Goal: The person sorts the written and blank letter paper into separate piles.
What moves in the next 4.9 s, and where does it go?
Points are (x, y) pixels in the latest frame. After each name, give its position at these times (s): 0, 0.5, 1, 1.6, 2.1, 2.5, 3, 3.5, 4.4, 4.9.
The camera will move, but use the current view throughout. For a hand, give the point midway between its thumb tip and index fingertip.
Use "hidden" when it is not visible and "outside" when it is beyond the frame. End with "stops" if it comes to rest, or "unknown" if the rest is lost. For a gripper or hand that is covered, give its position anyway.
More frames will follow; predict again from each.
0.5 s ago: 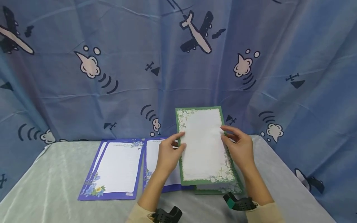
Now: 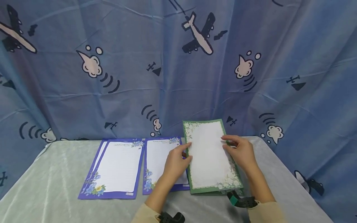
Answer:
green-bordered floral letter paper: (209, 155) (211, 162) (210, 164) stops
left hand: (197, 149) (199, 158) (200, 163) (200, 164) (200, 161) (190, 157) (163, 155) (157, 159) stops
right hand: (229, 141) (230, 147) (227, 151) (226, 153) (226, 153) (225, 153) (226, 152) (225, 153) (223, 152) (205, 150)

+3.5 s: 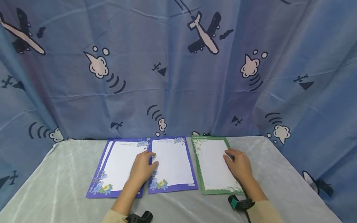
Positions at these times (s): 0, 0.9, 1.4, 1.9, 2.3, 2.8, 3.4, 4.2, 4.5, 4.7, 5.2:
purple-bordered floral letter paper: (171, 164) (171, 164) (172, 163) (173, 161) (175, 159) (176, 158) (176, 152) (162, 141) (145, 134) (139, 133) (128, 138)
left hand: (162, 158) (163, 160) (163, 160) (163, 157) (164, 155) (165, 153) (164, 148) (146, 135) (129, 130) (122, 129) (112, 133)
right hand: (231, 153) (229, 152) (211, 150) (199, 156) (199, 157) (202, 153) (203, 149) (191, 135) (177, 126) (171, 125) (160, 135)

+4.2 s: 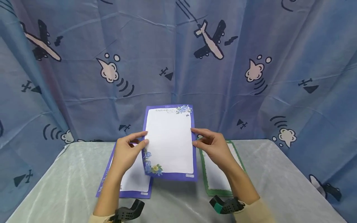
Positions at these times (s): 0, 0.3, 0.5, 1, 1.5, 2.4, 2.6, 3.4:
purple-bordered floral letter paper: (170, 142) (154, 136) (148, 134) (137, 139) (133, 151) (132, 164) (132, 167) (132, 168)
left hand: (154, 136) (138, 132) (131, 131) (122, 134) (121, 144) (121, 157) (122, 160) (120, 161)
right hand: (198, 136) (184, 128) (178, 127) (167, 136) (161, 146) (159, 161) stops

